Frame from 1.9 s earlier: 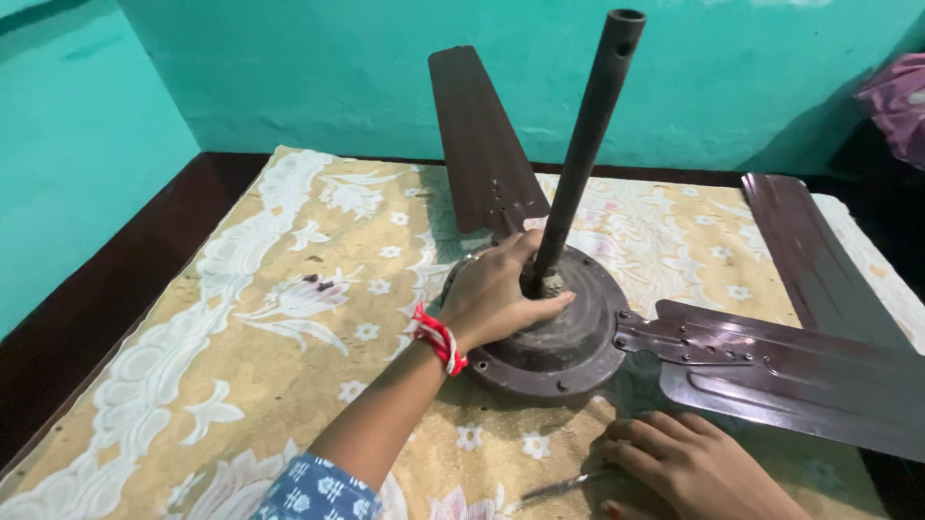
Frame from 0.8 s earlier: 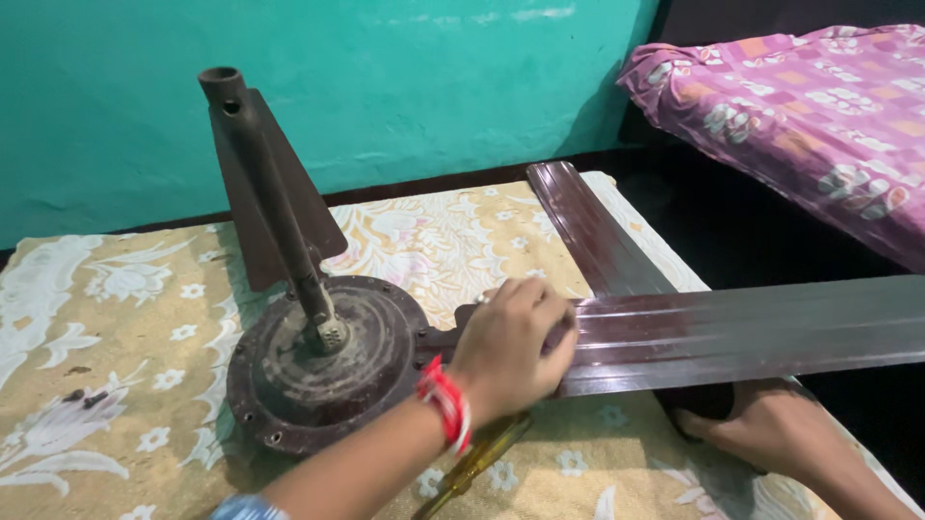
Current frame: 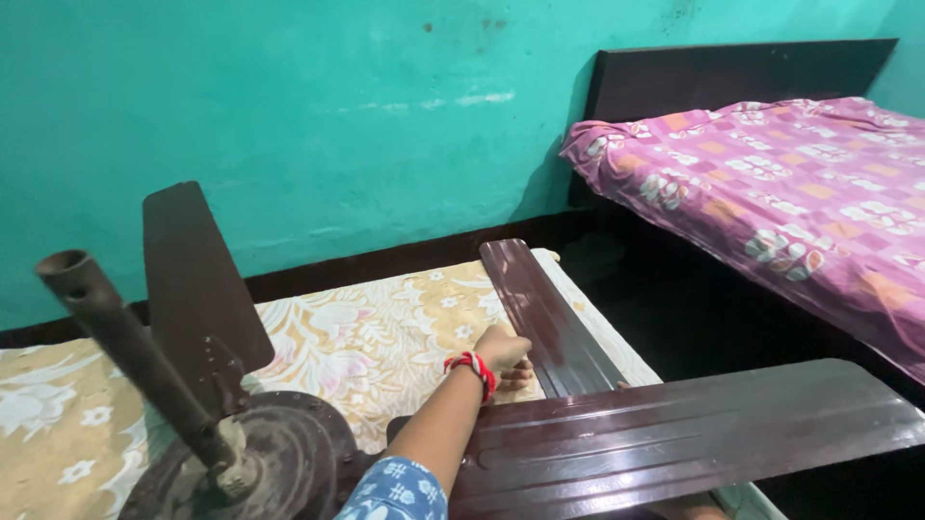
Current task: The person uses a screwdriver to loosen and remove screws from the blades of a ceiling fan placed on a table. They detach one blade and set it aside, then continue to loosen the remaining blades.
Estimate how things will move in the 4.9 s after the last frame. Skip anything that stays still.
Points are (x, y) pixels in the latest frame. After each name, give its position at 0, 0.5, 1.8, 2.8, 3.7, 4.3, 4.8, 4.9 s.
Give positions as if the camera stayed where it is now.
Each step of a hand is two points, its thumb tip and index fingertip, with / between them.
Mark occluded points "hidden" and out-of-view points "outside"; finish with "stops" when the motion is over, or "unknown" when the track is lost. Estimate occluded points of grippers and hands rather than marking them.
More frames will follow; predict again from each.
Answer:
detached brown fan blade: (564, 347) (595, 359) (843, 263) (627, 254) outside outside outside outside
left hand: (526, 350)/(527, 353) (556, 384)/(551, 396) (550, 379)/(551, 378) (513, 310)/(514, 226) outside/(146, 103) outside outside outside
right hand: (656, 445)/(664, 443) (709, 453)/(713, 457) (888, 353)/(902, 344) (726, 274)/(761, 289) outside/(293, 16) outside outside outside

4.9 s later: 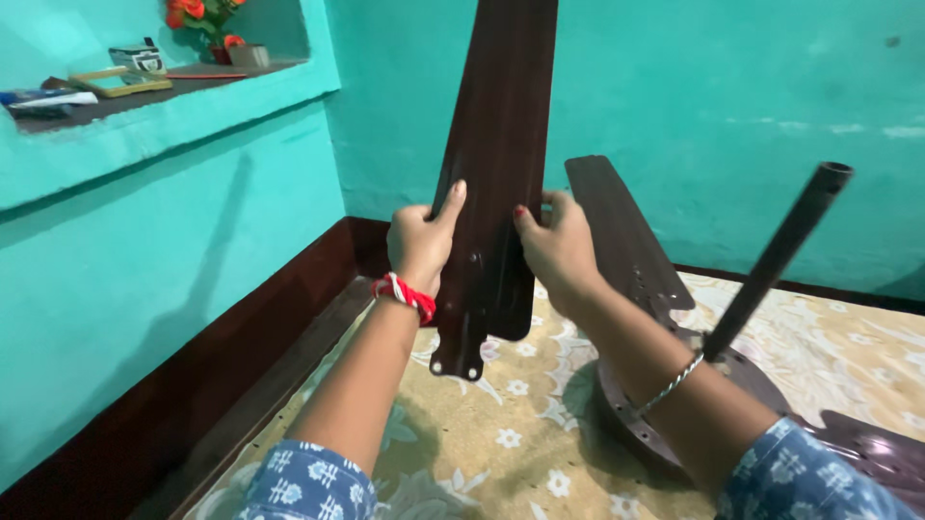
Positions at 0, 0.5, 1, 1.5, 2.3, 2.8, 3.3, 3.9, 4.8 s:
detached brown fan blade: (499, 159) (446, 262) (407, 331) (408, 336) (394, 337) (391, 324) (376, 331) stops
left hand: (463, 185)/(441, 243) (405, 276)/(375, 308) (358, 330)/(342, 354) (366, 329)/(344, 343) (435, 320)/(416, 301) (430, 320)/(418, 308) (554, 333)/(543, 283) (796, 430)/(809, 424) outside
right hand: (518, 208)/(528, 198) (446, 314)/(451, 306) (410, 366)/(421, 375) (421, 362)/(425, 374) (425, 347)/(428, 381) (521, 385)/(517, 365) (819, 482)/(835, 406) outside/(777, 424) outside/(769, 412)

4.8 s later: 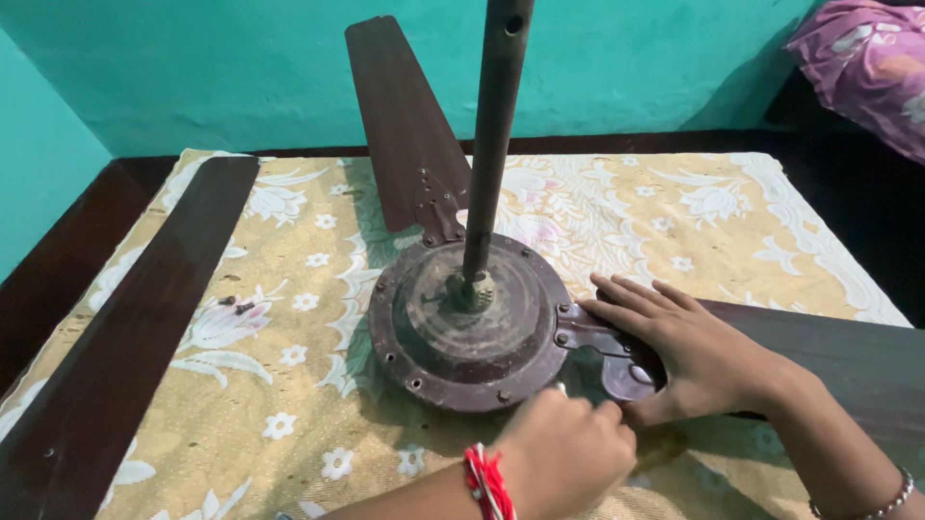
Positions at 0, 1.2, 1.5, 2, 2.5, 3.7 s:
yellow-handled screwdriver: hidden (515, 372) (518, 327) (566, 450) (570, 436) (624, 365)
left hand: (613, 462)/(595, 451) (524, 393)/(509, 374) (533, 339)/(523, 334) (563, 465)/(576, 436) (593, 476)/(598, 432) (635, 428)/(601, 425)
right hand: (633, 415)/(580, 295) (610, 418)/(577, 296) (607, 421)/(580, 295) (615, 418)/(581, 297) (620, 411)/(578, 292) (582, 323)/(598, 277)

